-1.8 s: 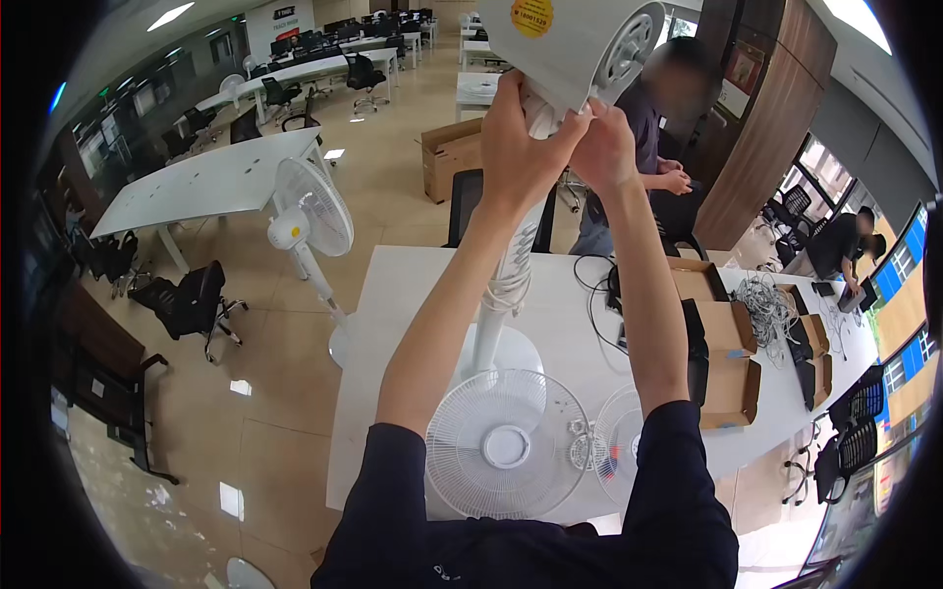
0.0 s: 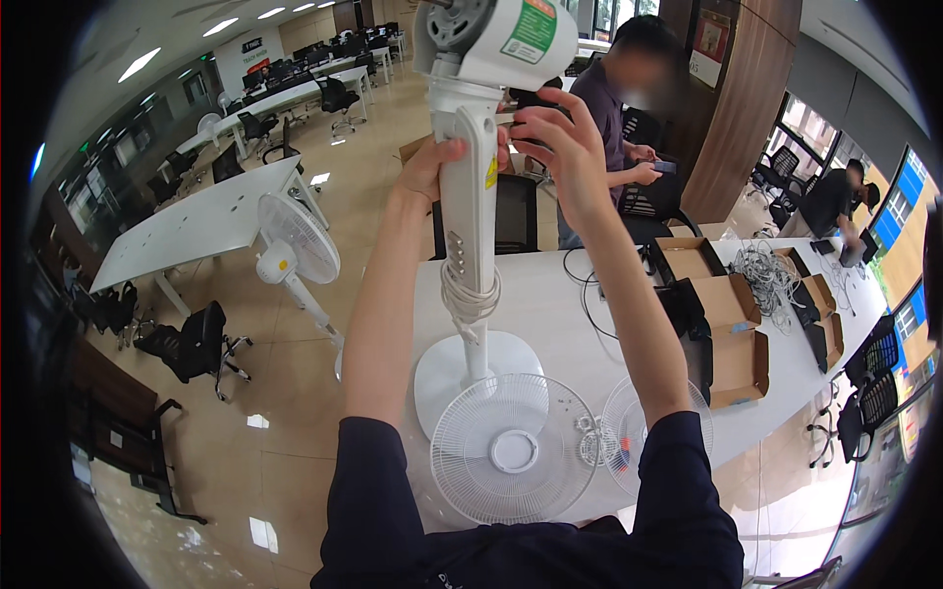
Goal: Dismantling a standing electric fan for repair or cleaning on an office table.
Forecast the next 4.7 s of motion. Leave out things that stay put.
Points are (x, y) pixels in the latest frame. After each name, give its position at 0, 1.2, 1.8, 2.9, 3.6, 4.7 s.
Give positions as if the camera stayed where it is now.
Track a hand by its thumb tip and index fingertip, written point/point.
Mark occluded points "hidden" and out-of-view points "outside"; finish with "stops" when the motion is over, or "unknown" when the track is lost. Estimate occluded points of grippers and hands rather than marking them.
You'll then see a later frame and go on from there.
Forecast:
left hand: (459, 144)/(498, 114) (417, 60)/(473, 62) (414, 73)/(464, 56) (410, 91)/(463, 68) (417, 80)/(481, 74) (500, 226)/(468, 187)
right hand: (537, 120)/(536, 95) (579, 36)/(527, 27) outside outside outside/(513, 7) (513, 56)/outside

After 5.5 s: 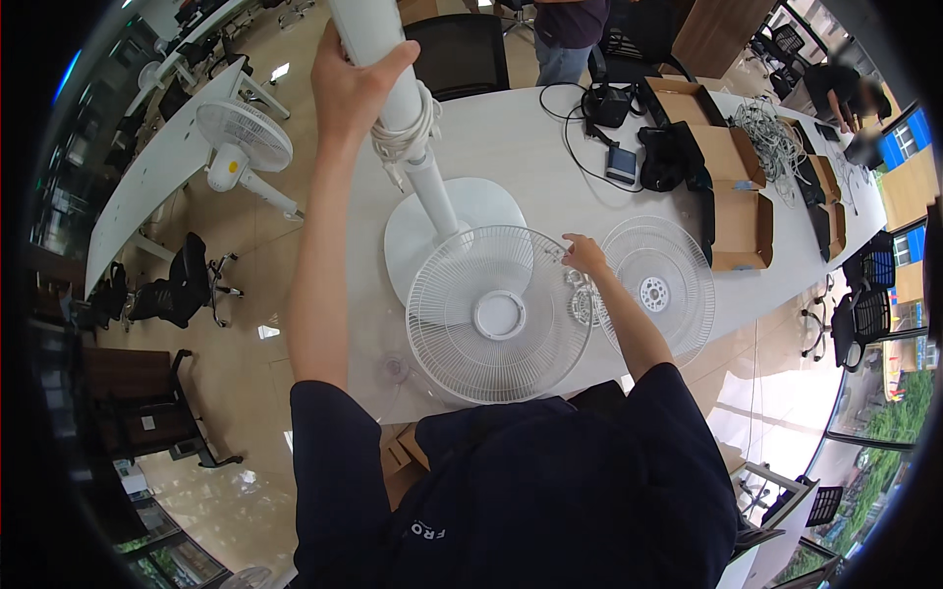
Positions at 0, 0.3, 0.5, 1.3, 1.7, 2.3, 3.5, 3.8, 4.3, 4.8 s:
white pedestal fan stand with motor: (404, 125) (391, 123) (393, 119) (391, 110) (409, 132) (421, 125) (466, 109) (484, 102) (521, 116) (532, 154)
front fan grille with solid hub: (500, 314) (505, 317) (533, 307) (668, 282) (656, 293) stops
left hand: (415, 44)/(384, 21) (397, 44)/(371, 29) (396, 40)/(370, 25) (391, 35)/(363, 18) (415, 48)/(380, 32) (399, 219)/(367, 204) (451, 164)/(476, 149) (451, 150)/(481, 139) (450, 136)/(482, 133) (462, 134)/(489, 142)
right hand: (562, 260)/(565, 241) (560, 260)/(559, 267) (601, 261)/(597, 265) (684, 351)/(679, 348) (673, 357)/(668, 354) (671, 351)/(681, 354) outside outside (751, 82)/outside (707, 255)/(758, 183)

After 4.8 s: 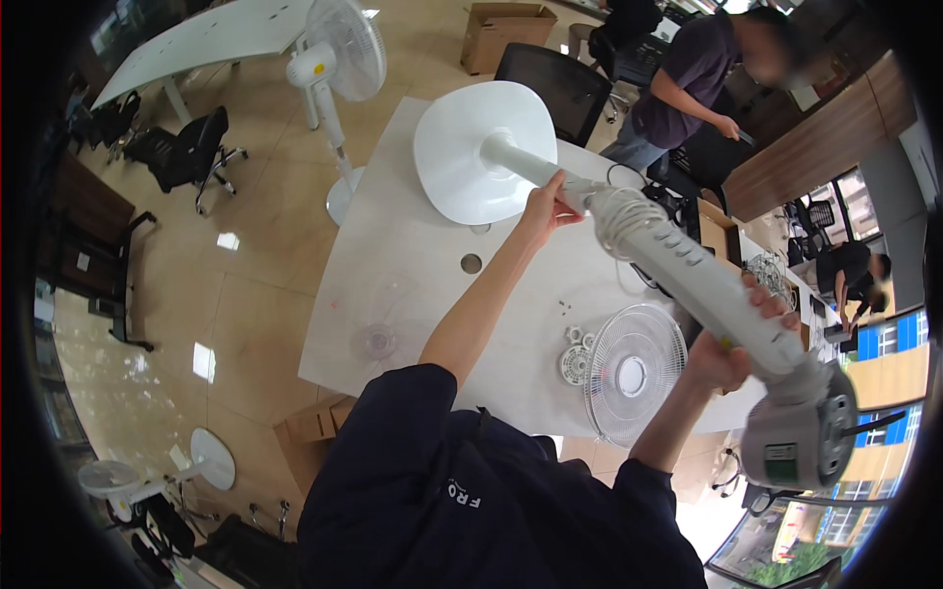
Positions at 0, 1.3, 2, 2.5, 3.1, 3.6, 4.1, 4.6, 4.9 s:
white pedestal fan stand with motor: (626, 221) (509, 284) (501, 290) (477, 289) (484, 287) (476, 278) (490, 273) stops
left hand: (562, 170)/(577, 189) (515, 210)/(525, 226) (504, 226)/(516, 234) (480, 223)/(489, 229) (490, 223)/(494, 228) (477, 212)/(479, 222) (466, 227)/(459, 233) (380, 357)/(341, 345) (382, 355)/(350, 342)
right hand: (741, 353)/(787, 320) (594, 463)/(556, 447) (561, 443)/(548, 430) (543, 425)/(529, 417) (539, 424)/(527, 419) (534, 415)/(518, 407) (514, 382)/(531, 355) (497, 380)/(516, 349) (494, 369)/(515, 345)

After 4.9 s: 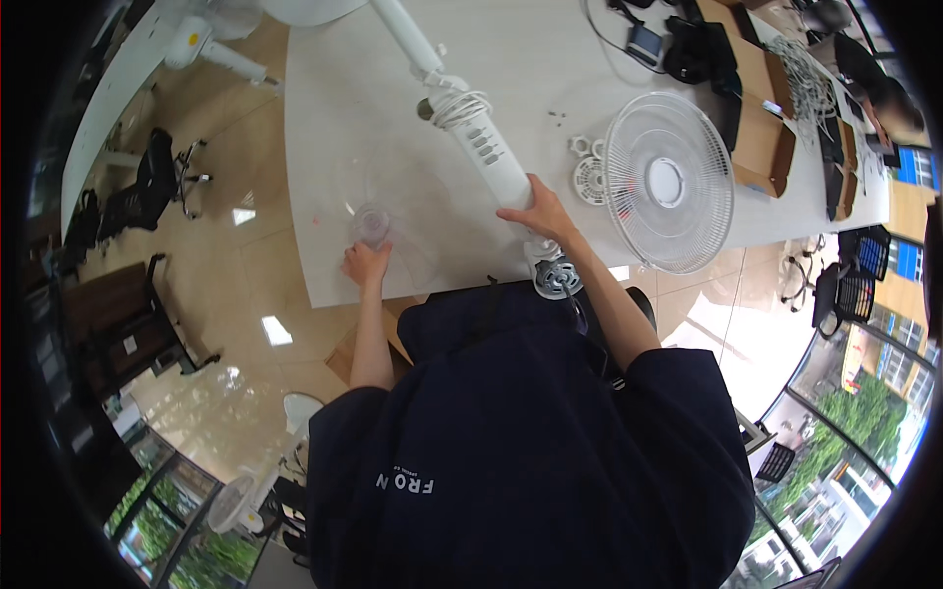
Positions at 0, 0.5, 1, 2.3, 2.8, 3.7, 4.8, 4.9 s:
front fan grille with solid hub: (665, 181) (665, 181) (663, 183) (633, 66) (530, 33) (516, 53) stops
rear fan grille with perforated hub: hidden hidden hidden (666, 180) (666, 180) (666, 180) (678, 219) (688, 256)
left hand: (391, 244)/(357, 246) (498, 168)/(485, 164) (494, 169)/(490, 165) (492, 172)/(486, 163) (500, 177)/(493, 170) (494, 172)/(487, 165) (496, 160)/(497, 156) (500, 164)/(499, 157)
right hand: (501, 214)/(520, 179) (566, 224)/(584, 210) (675, 269)/(686, 277) (668, 171)/(664, 168) (572, 98)/(572, 94) (642, 188)/(663, 185) (671, 304)/(671, 294) (675, 326)/(667, 314)

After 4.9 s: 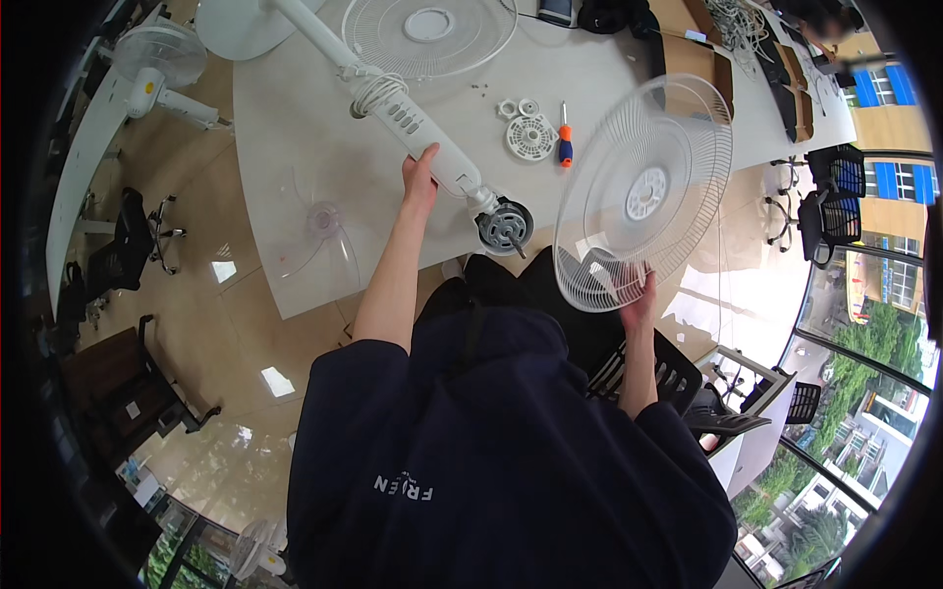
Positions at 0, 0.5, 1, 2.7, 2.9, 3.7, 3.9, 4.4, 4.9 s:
rear fan grille with perforated hub: (645, 193) (545, 237) (528, 248) (513, 238) (515, 237) (506, 237) (507, 237) (509, 236) (516, 236)
right hand: (653, 270)/(642, 260) (630, 250)/(615, 256) (622, 254)/(606, 261) (613, 250)/(598, 261) (613, 248)/(599, 259) (581, 285)/(566, 282) (591, 271)/(568, 283) (606, 202)/(599, 199) (603, 265)/(589, 268)

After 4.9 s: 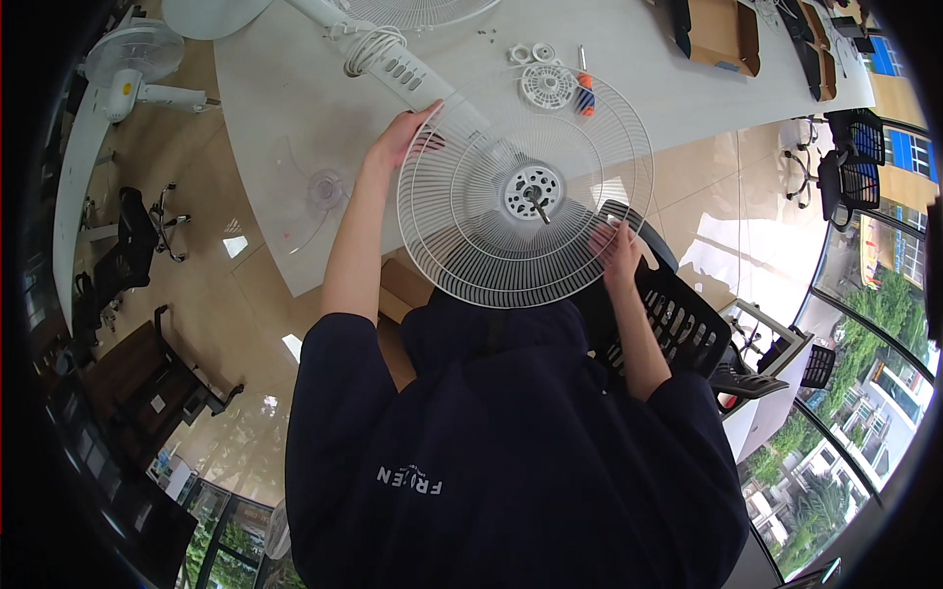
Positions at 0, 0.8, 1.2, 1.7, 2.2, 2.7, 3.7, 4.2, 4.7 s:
right hand: (625, 222)/(611, 224) (602, 243)/(584, 243) (607, 228)/(596, 228) (598, 239)/(584, 240) (604, 227)/(591, 231) (603, 228)/(589, 232) (611, 213)/(599, 219) (613, 212)/(600, 218) (619, 195)/(607, 203)

